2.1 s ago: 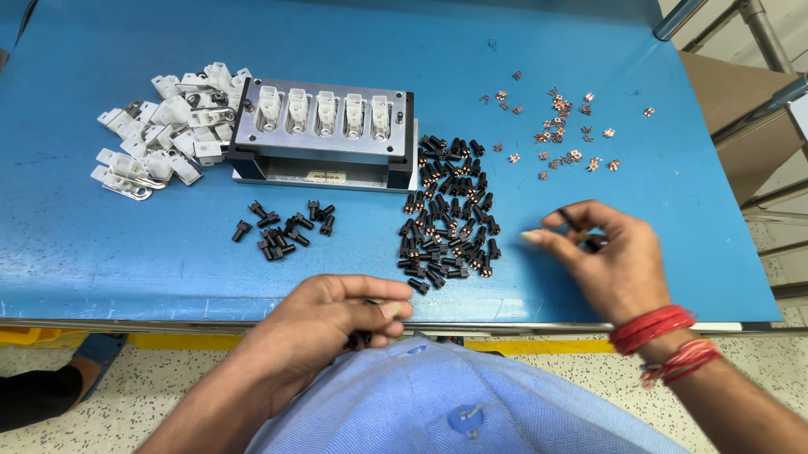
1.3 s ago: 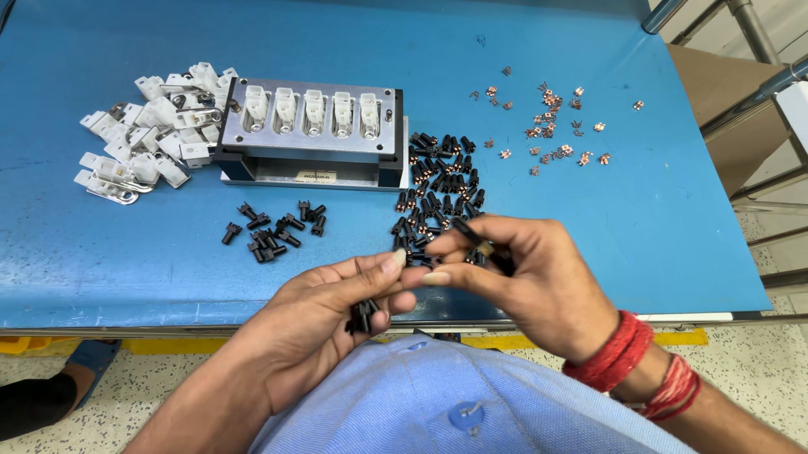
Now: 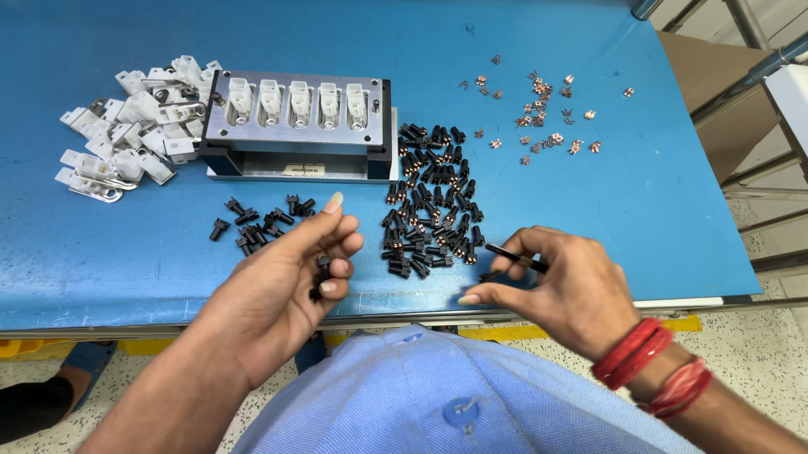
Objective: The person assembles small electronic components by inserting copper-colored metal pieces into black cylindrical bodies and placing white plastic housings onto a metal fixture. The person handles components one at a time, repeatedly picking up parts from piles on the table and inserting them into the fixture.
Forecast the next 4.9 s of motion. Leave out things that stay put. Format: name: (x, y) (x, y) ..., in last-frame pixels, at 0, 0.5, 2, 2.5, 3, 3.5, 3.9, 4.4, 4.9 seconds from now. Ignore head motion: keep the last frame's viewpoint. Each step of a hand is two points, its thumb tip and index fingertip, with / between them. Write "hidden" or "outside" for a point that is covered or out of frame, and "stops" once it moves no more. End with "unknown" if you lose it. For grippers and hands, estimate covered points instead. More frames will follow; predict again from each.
black tweezers: (520, 260) (508, 257) (476, 208) (471, 278) (477, 257) (532, 145) (496, 168) (467, 219) (492, 264)
handful of black cylindrical bodies: (321, 277) (316, 267) (375, 265) (372, 281) hidden hidden hidden hidden hidden
black cylindrical body: (487, 277) (466, 268) hidden hidden hidden hidden hidden hidden hidden
black cylindrical body: hidden hidden (420, 224) (433, 248) (443, 266) hidden hidden hidden hidden
black cylindrical body: hidden hidden hidden hidden hidden (387, 257) (395, 238) (397, 229) (439, 262)
small copper contact: (495, 144) (495, 144) (495, 144) (495, 144) (495, 144) (495, 143) (446, 181) hidden hidden
left hand: (339, 203)/(360, 234) (316, 230)/(336, 230) (403, 210)/(411, 228) (440, 293)/(438, 290) (386, 278)/(398, 279) (391, 256)/(396, 254) (385, 229)/(408, 236) (389, 222)/(417, 226) (452, 272)/(452, 277)
right hand: (462, 299)/(503, 277) (456, 286)/(493, 273) (423, 238)/(422, 197) (430, 326)/(429, 294) (439, 292)/(452, 245) (495, 161)/(512, 144) (458, 191)/(456, 170) (419, 241)/(418, 200) (449, 306)/(462, 284)

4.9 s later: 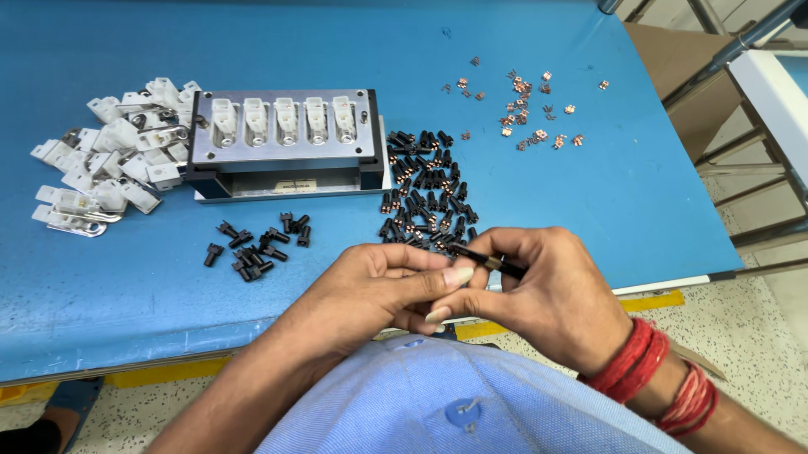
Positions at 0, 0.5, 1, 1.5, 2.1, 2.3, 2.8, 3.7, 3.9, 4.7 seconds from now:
black tweezers: (490, 262) (514, 276) (509, 270) (502, 271) (491, 137) (491, 121) (470, 217) (498, 160) (498, 158) (461, 192)
black cylindrical body: (442, 267) (472, 287) (464, 278) (456, 279) stops
black cylindrical body: hidden hidden hidden hidden (377, 269) (387, 261) (402, 241) (463, 187) (460, 183) hidden
black cylindrical body: hidden hidden hidden hidden hidden hidden hidden (300, 236) (310, 239) (395, 208)
left hand: (453, 275)/(452, 279) (438, 259)/(426, 293) (405, 266)/(402, 301) (391, 269)/(393, 294) (370, 270)/(383, 267) (377, 250)/(403, 257) (384, 235)/(413, 257) (308, 255)/(311, 225) (313, 257)/(304, 232) (373, 207)/(395, 227)
right hand: (452, 308)/(463, 285) (483, 298)/(480, 279) (472, 289)/(481, 274) (467, 286)/(478, 278) (469, 150)/(471, 128) (462, 142)/(468, 130) (417, 238)/(420, 218) (466, 183)/(475, 164) (471, 170)/(478, 157) (420, 209)/(439, 188)

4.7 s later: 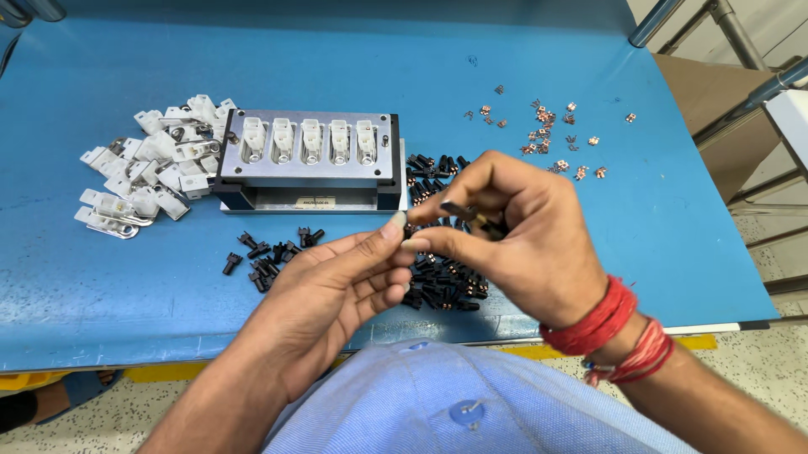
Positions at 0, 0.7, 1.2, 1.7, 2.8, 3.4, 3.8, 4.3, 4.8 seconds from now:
black tweezers: (475, 219) (443, 260) (504, 176) (586, 145) (493, 207) (471, 268) (475, 252) (509, 164) (529, 114)
black cylindrical body: (409, 231) (453, 213) (474, 204) hidden hidden hidden hidden hidden hidden
black cylindrical body: (316, 236) (316, 236) (313, 235) (312, 234) (442, 231) (437, 256) (434, 269) (482, 179) hidden
left hand: (388, 228)/(408, 249) (422, 277)/(415, 321) (369, 245)/(360, 247) (319, 257)/(308, 235) (419, 222)/(432, 226) (450, 281)/(444, 273) (423, 260)/(420, 260) (376, 254)/(376, 263) (325, 250)/(311, 231)
right hand: (433, 234)/(453, 215) (409, 309)/(404, 272) (470, 200)/(472, 178) (558, 160)/(561, 153) (447, 238)/(456, 187) (437, 324)/(436, 287) (459, 277)/(445, 250) (489, 185)/(485, 170) (503, 132)/(509, 118)

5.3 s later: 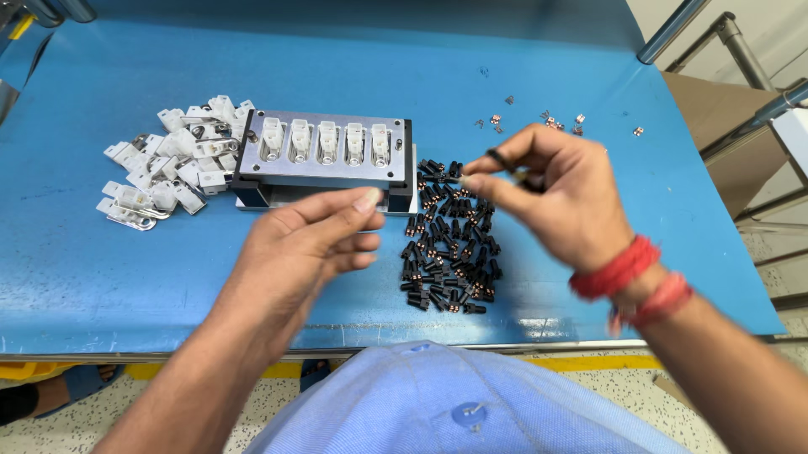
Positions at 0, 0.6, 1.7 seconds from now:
black tweezers: (516, 172) (478, 221) (523, 122)
black cylindrical body: (380, 202) (422, 225) hidden
left hand: (365, 209)/(375, 208) (405, 217)/(428, 247) (315, 255)/(311, 243)
right hand: (481, 184)/(489, 170) (432, 233)/(430, 195) (493, 136)/(513, 137)

